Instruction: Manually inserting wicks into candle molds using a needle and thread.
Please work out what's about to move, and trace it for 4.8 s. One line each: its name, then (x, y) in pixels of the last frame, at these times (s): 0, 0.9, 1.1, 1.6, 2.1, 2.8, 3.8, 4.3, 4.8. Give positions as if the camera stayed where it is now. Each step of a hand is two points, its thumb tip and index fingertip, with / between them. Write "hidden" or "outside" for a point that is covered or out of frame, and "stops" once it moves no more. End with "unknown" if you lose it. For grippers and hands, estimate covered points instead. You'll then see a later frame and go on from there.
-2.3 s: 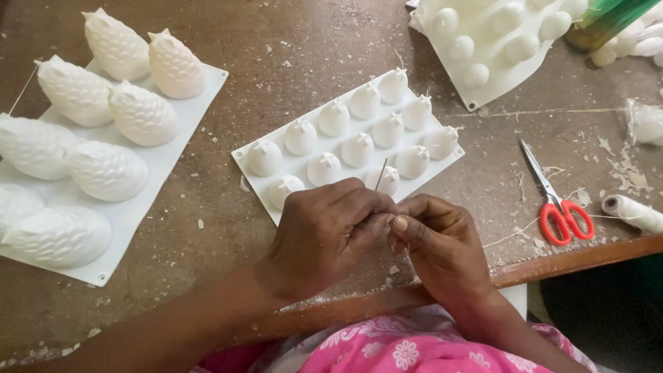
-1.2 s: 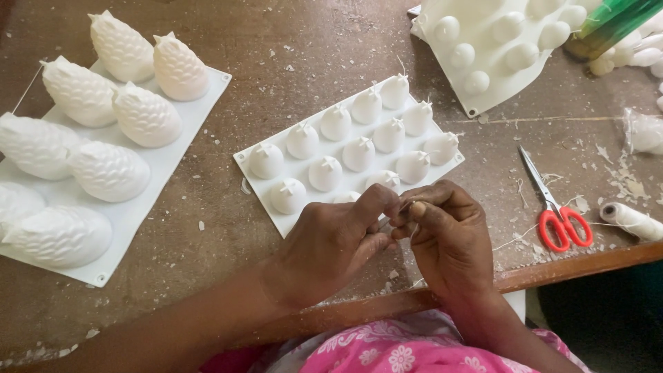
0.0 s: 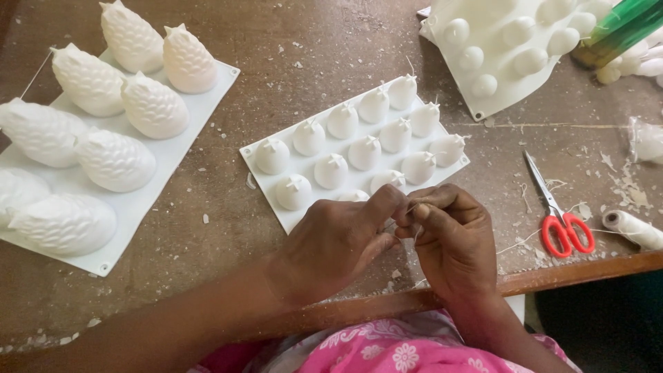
short white wick piece: (416, 228) (415, 228) (416, 228) (416, 228) (416, 229) (415, 229) (414, 229) (417, 207) (417, 226)
left hand: (397, 242)/(395, 205) (398, 243)/(398, 201) (397, 243)/(396, 199) (397, 244)/(396, 201) (398, 240)/(396, 204) (396, 239)/(397, 206) (392, 228)/(397, 205) stops

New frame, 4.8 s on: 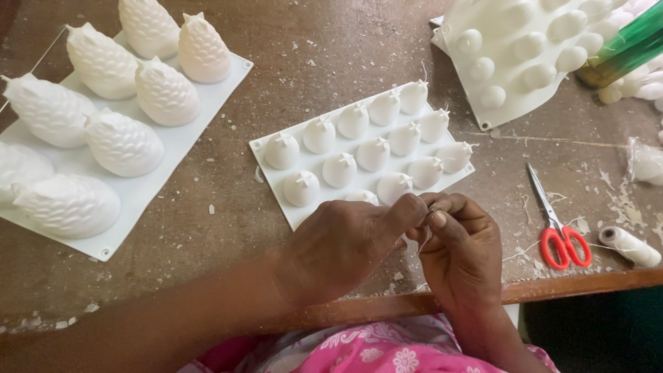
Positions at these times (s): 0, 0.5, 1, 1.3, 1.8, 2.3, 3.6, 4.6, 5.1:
long metal needle: hidden hidden hidden (379, 223) hidden hidden hidden (393, 226) (415, 228)
short white wick piece: (427, 232) (431, 215) (421, 217) (415, 217) (407, 219) hidden (406, 226) (411, 222) (453, 204)
left hand: (405, 232)/(413, 213) (405, 240)/(426, 200) (408, 227)/(418, 211) (397, 224)/(412, 206) (411, 230)/(413, 204) (416, 223)/(409, 206) (405, 224)/(396, 219) (401, 210)/(382, 205) (319, 198)/(305, 189)
right hand: (437, 217)/(437, 211) (439, 217)/(434, 208) (425, 228)/(418, 217) (416, 225)/(406, 215) (408, 228)/(407, 215) (410, 228)/(411, 220) (406, 234)/(425, 205) (406, 233)/(414, 205) (446, 214)/(451, 203)

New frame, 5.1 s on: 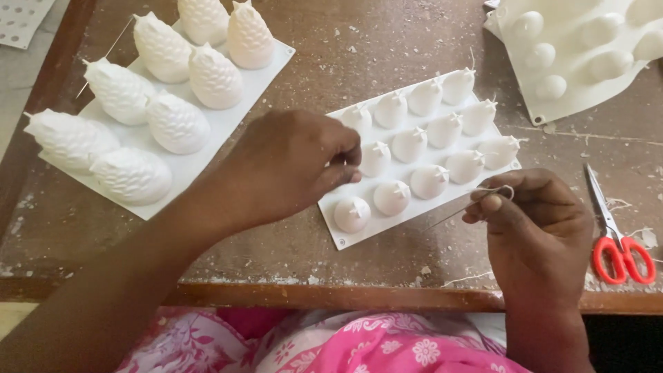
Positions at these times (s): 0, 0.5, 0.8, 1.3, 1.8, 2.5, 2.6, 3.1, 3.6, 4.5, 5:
white silicone mold with fifteen small strawberry cavities: (408, 148) (408, 148) (408, 148) (408, 148) (408, 148) (410, 154) (412, 153) (425, 154) (428, 154) (414, 155) (421, 153)
long metal needle: (456, 213) (437, 161) (407, 149) (401, 146) (400, 147) (401, 149) (404, 149) (415, 153) (424, 150) (440, 145) (438, 146)
short white wick piece: (501, 190) (487, 150) (448, 144) (443, 140) (429, 145) (415, 142) (418, 143) (437, 142) (455, 137) (468, 151) (465, 159)
left hand: (355, 176)/(341, 166) (380, 174)/(375, 145) (389, 167)/(380, 146) (388, 164)/(379, 149) (388, 160)/(380, 145) (365, 136)/(332, 124) (367, 142)/(332, 128) (347, 170)/(368, 138) (380, 178)/(383, 151) (377, 147)/(389, 151) (389, 170)/(390, 148)
right hand: (492, 200)/(499, 189) (485, 152)/(492, 146) (445, 147)/(455, 145) (443, 141)/(455, 144) (425, 147)/(439, 141) (419, 150)/(429, 143) (420, 150)/(430, 144) (439, 144)/(446, 143) (454, 139)/(456, 134) (466, 134)/(476, 131) (466, 137)/(478, 131)

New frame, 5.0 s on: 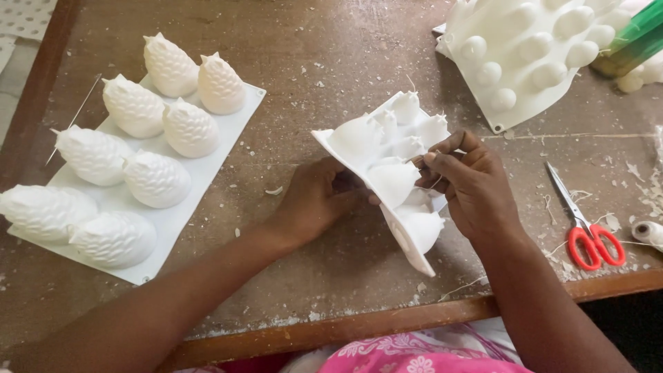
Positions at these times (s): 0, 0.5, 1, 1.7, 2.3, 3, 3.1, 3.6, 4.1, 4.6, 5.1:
white silicone mold with fifteen small strawberry cavities: (394, 174) (377, 178) (379, 175) (380, 168) (370, 167) (369, 168) (369, 167) (367, 167) stops
long metal needle: (409, 167) (408, 169) hidden hidden hidden hidden hidden (272, 219) (368, 207) (459, 195) (498, 200)
short white wick piece: (435, 176) (420, 163) (409, 168) (357, 165) stops
left hand: (366, 195)/(363, 174) (355, 185)/(354, 179) (364, 193)/(364, 178) (337, 191)/(333, 177) (330, 189)/(329, 160) (264, 197)/(281, 184) (265, 195)/(280, 185) (249, 215)/(246, 225) (326, 244)/(326, 216) (310, 258)/(317, 228) (312, 239)/(310, 226)
right hand: (433, 155)/(442, 149) (432, 158)/(441, 157) (417, 173)/(418, 167) (401, 251)/(374, 220) (397, 251)/(369, 222) (396, 252)/(369, 222) (392, 253)/(372, 223) (400, 246)/(394, 226) (430, 226)/(429, 194) (461, 225)/(454, 205) (471, 228)/(467, 216)

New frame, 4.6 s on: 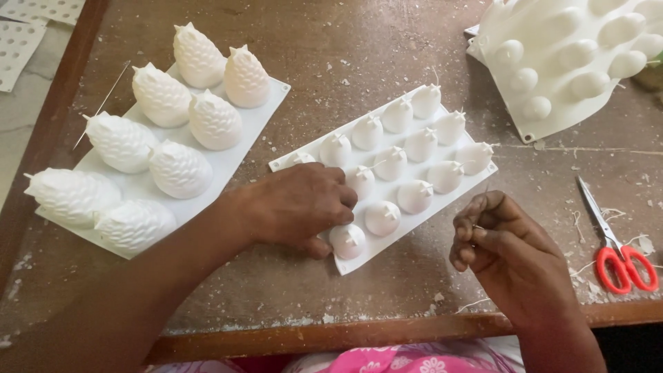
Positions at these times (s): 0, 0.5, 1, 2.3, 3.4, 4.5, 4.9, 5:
white silicone mold with fifteen small strawberry cavities: (386, 168) (385, 165) (377, 115) (372, 111) (406, 160) stops
long metal needle: (483, 202) (524, 210) hidden hidden hidden hidden (481, 243) (480, 243)
red-handled scissors: (613, 245) (613, 245) (613, 245) (613, 245) (613, 245) (613, 245) (620, 228) outside
left hand: (324, 256)/(332, 226) (327, 236)/(325, 223) (299, 91)/(314, 97) (298, 92)/(308, 93) (382, 238)/(389, 236) (473, 250)/(477, 236) (466, 269)/(475, 256) (459, 275)/(460, 268)
right hand: (483, 234)/(477, 212) (492, 237)/(490, 225) (420, 189)/(415, 180) (350, 136)/(366, 142) (557, 264)/(546, 247) (662, 246)/outside (629, 257)/(650, 252) (659, 257)/outside

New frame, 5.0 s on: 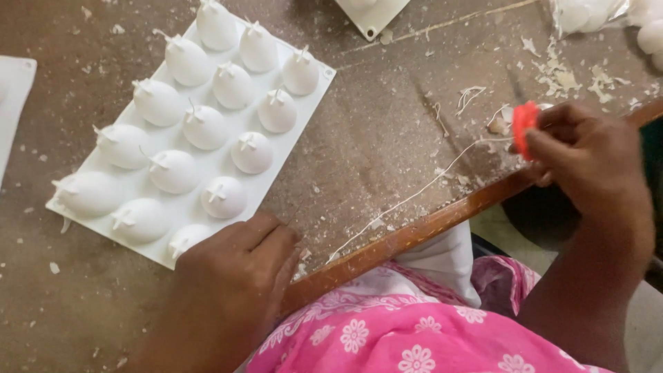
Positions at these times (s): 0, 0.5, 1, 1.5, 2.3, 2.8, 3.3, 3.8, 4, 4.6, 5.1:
long metal needle: (308, 208) (319, 205) (320, 183) (331, 186) (324, 184) (316, 186) (306, 189) (311, 178) (324, 177) (337, 196) (343, 196)
red-handled scissors: (524, 122) (536, 233) (479, 267) (433, 249) (490, 172) (458, 121) stops
short white wick piece: hidden hidden hidden (358, 218) (347, 217) (343, 203) (357, 190) (341, 231) (345, 219) (362, 192) (362, 207)
left hand: (290, 256)/(291, 246) (308, 245)/(308, 246) (323, 230)/(311, 218) (337, 235)/(322, 225) (332, 230)/(318, 220) (329, 218)/(318, 216) (332, 222)/(329, 213) (341, 218)/(328, 214) (340, 219)/(333, 212) (316, 239)/(342, 212) (322, 231)/(336, 218)
right hand: (523, 141)/(535, 134) (609, 196)/(537, 185) (536, 286)/(469, 280) (476, 262)/(425, 270) (484, 197)/(506, 186) (399, 214)/(378, 208) (368, 205)/(365, 200) (367, 211)/(346, 190) (358, 215)/(346, 204) (368, 180)/(363, 174) (366, 184)/(362, 181)

